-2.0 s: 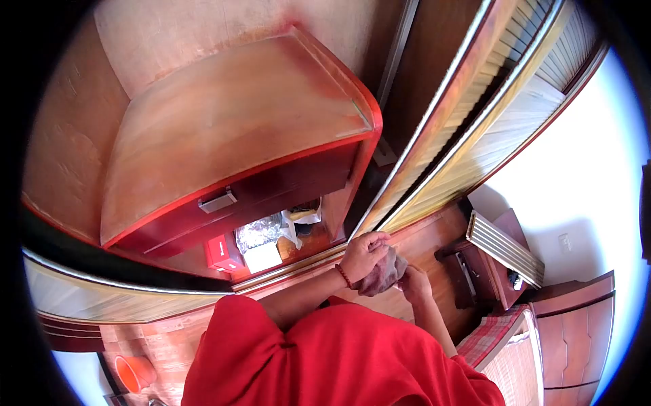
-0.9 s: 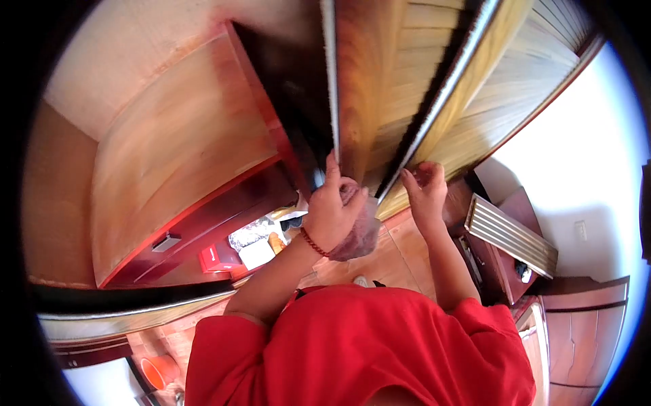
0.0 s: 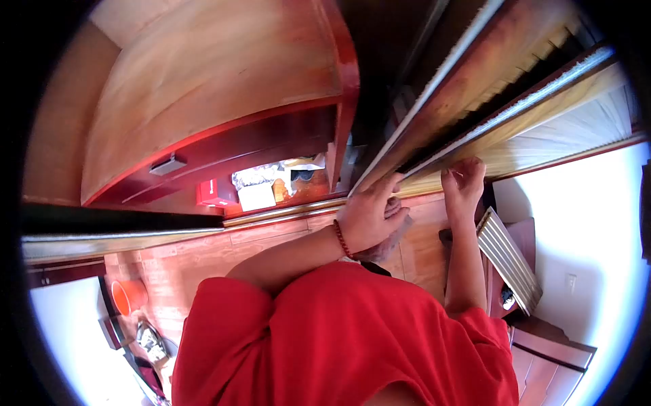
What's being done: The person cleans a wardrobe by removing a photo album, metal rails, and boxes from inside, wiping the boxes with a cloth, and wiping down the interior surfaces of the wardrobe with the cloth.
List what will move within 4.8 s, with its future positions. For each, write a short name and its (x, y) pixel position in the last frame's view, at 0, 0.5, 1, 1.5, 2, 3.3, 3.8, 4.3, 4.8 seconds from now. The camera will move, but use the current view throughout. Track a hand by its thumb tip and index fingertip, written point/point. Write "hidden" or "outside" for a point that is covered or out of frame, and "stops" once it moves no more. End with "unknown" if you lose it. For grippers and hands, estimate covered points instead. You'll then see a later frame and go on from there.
gray-purple cleaning cloth: (387, 239) (354, 254) (271, 252) (210, 244) (197, 250) (187, 246) (188, 261) (278, 265) (360, 254)
slatted sliding door with yellow wood frame: (539, 137) (431, 151) (242, 157) (155, 179) (154, 192) (173, 147) (503, 184) stops
left hand: (403, 207)/(401, 175) (371, 213)/(364, 189) (261, 222)/(246, 206) (186, 219)/(174, 217) (168, 230)/(144, 225) (156, 229)/(132, 229) (154, 247)/(134, 244) (260, 243)/(255, 231) (355, 234)/(357, 216)
right hand: (445, 170)/(463, 162) (361, 203)/(368, 175) (258, 235)/(238, 208) (267, 222)/(248, 210) (231, 239)/(209, 218) (234, 246)/(212, 228) (269, 265)/(254, 246) (486, 184)/(493, 171) (507, 153)/(511, 147)

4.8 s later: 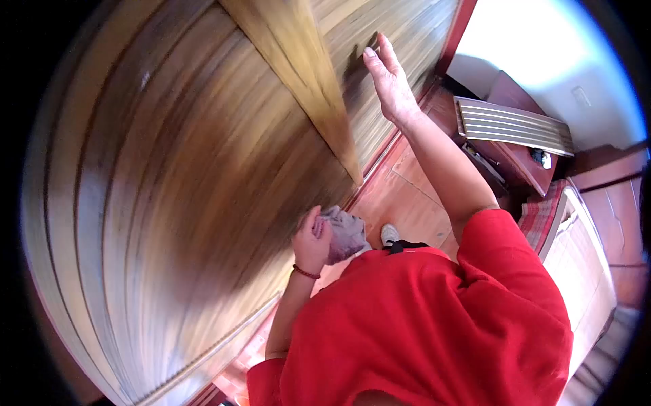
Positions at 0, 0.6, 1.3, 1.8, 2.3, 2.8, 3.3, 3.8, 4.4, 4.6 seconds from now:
gray-purple cleaning cloth: (344, 233) (409, 164) (402, 88) (411, 107) (395, 117) (399, 116) (387, 152) (390, 151) (402, 137) (411, 139)
slatted sliding door with reddish wood frame: (392, 56) outside outside outside outside (323, 10) (273, 96) (256, 150) (371, 358) (371, 358)
left hand: (326, 222)/(317, 208) (403, 138)/(387, 114) (368, 71)/(379, 73) (377, 82)/(387, 85) (364, 96)/(374, 100) (359, 104)/(364, 106) (346, 147)/(350, 145) (350, 151)/(342, 147) (374, 123)/(376, 126) (398, 121)/(389, 123)
right hand: (367, 51)/(381, 39) (408, 15)/(424, 6) outside (428, 23)/(440, 7) (427, 31)/(431, 12) (397, 77)/(389, 48) (357, 134)/(337, 105) (340, 152)/(312, 129) (402, 120)/(395, 125) (411, 134)/(406, 136)

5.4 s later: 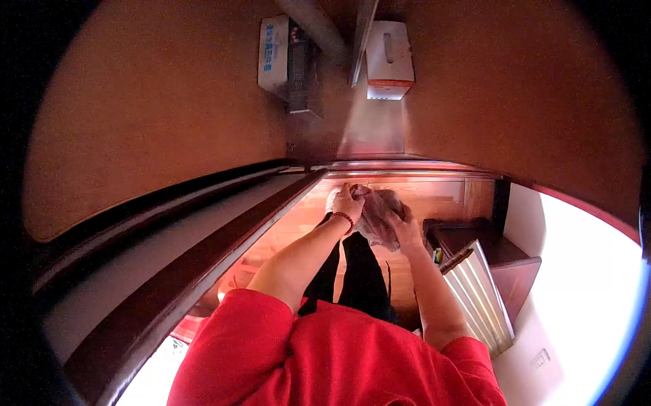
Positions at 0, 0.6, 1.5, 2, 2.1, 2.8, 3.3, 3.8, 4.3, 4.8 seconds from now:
gray-purple cleaning cloth: (379, 215) (370, 183) (374, 115) (391, 111) (389, 111) (347, 97) (396, 133) (392, 147) (376, 154) (306, 137)
left hand: (360, 196)/(352, 183) (346, 167)/(346, 155) (377, 134)/(376, 120) (394, 122)/(397, 117) (391, 124)/(394, 119) (344, 108)/(342, 95) (395, 146)/(396, 140) (386, 154)/(393, 147) (375, 165)/(374, 160) (296, 136)/(293, 127)
right hand: (389, 211)/(392, 202) (385, 182)/(386, 171) (371, 141)/(376, 130) (373, 126)/(388, 114) (373, 127)/(390, 116) (350, 120)/(350, 107) (386, 162)/(395, 150) (380, 170)/(387, 162) (366, 167)/(375, 161) (303, 149)/(303, 142)

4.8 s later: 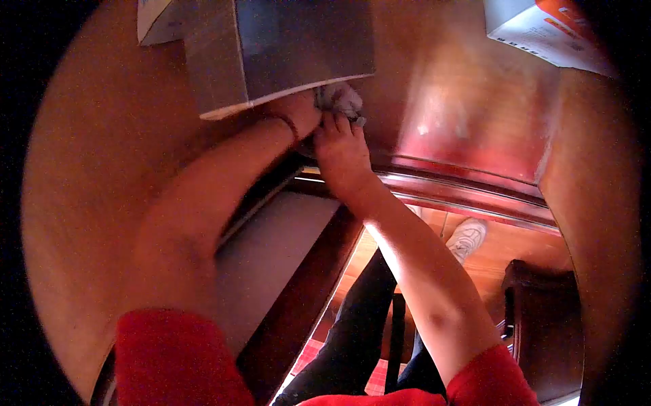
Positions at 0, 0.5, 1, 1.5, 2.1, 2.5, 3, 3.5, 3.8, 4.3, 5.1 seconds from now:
gray-purple cleaning cloth: (340, 101) (371, 117) (338, 126) (351, 126) (454, 112) (461, 130) stops
dark photo album with pink roses: (280, 51) (280, 51) (280, 51) (280, 51) (280, 51) (280, 51) outside outside outside (371, 128) (371, 190)
left hand: (313, 107)/(307, 84) (375, 133)/(359, 130) (329, 158)/(321, 135) (340, 152)/(332, 142) (334, 117)/(349, 117) (198, 44)/(234, 38) outside/(181, 19) (362, 39)/(287, 33) (403, 151)/(304, 127) (404, 329)/(325, 289) (390, 296)/(280, 245)
right hand: (323, 145)/(321, 128) (411, 141)/(403, 125) (341, 172)/(338, 154) (355, 168)/(355, 150) (467, 163)/(471, 120) (413, 203)/(424, 162) (347, 54)/(267, 85) (370, 101)/(313, 100) (408, 203)/(363, 191) (392, 338)/(364, 319) (396, 326)/(378, 305)

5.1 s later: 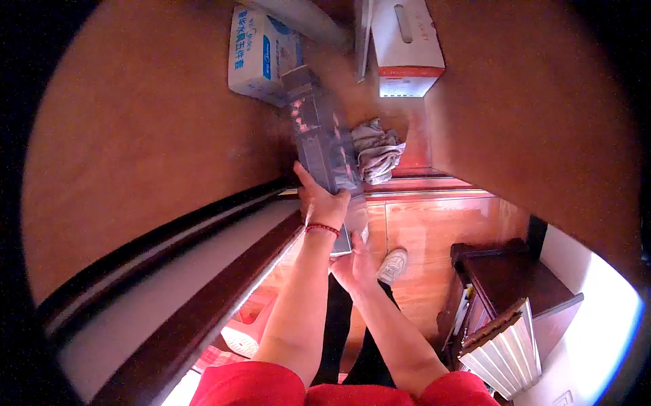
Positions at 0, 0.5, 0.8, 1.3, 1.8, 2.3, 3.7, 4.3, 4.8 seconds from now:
dark photo album with pink roses: (325, 152) (352, 238) (378, 266) (361, 343) outside outside outside outside hidden
left hand: (342, 190)/(293, 164) (360, 282)/(309, 248) (364, 319)/(329, 276) outside/(305, 366) outside outside outside (415, 385)/(412, 383) (405, 288)/(410, 289)
right hand: (357, 230)/(343, 224) (377, 301)/(359, 294) (371, 323)/(353, 313) (373, 324)/(359, 315) (413, 374)/(385, 367) outside outside outside (408, 365)/(408, 357)

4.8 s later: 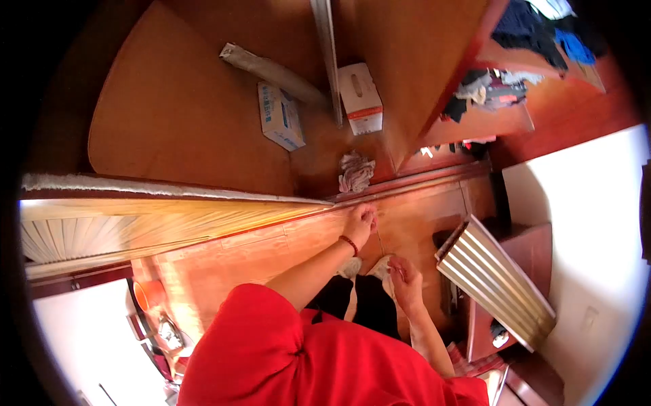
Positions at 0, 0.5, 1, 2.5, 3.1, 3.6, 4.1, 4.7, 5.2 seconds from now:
bundle of long silver metal rails: (327, 51) (327, 51) (317, 43) outside outside outside (468, 8) hidden hidden
left hand: (373, 211)/(376, 212) (370, 156)/(371, 153) (339, 93)/(330, 90) (300, 48)/(288, 50) (314, 56)/(298, 54) (337, 81)/(315, 76) (351, 130)/(337, 115) (420, 269)/(420, 235) (443, 405)/(467, 389)
right hand: (394, 268)/(391, 260) (387, 196)/(383, 189) (374, 155)/(374, 149) (269, 44)/(291, 14) (271, 41)/(279, 29) (301, 69)/(305, 62) (329, 120)/(337, 115) (420, 314)/(458, 250) outside

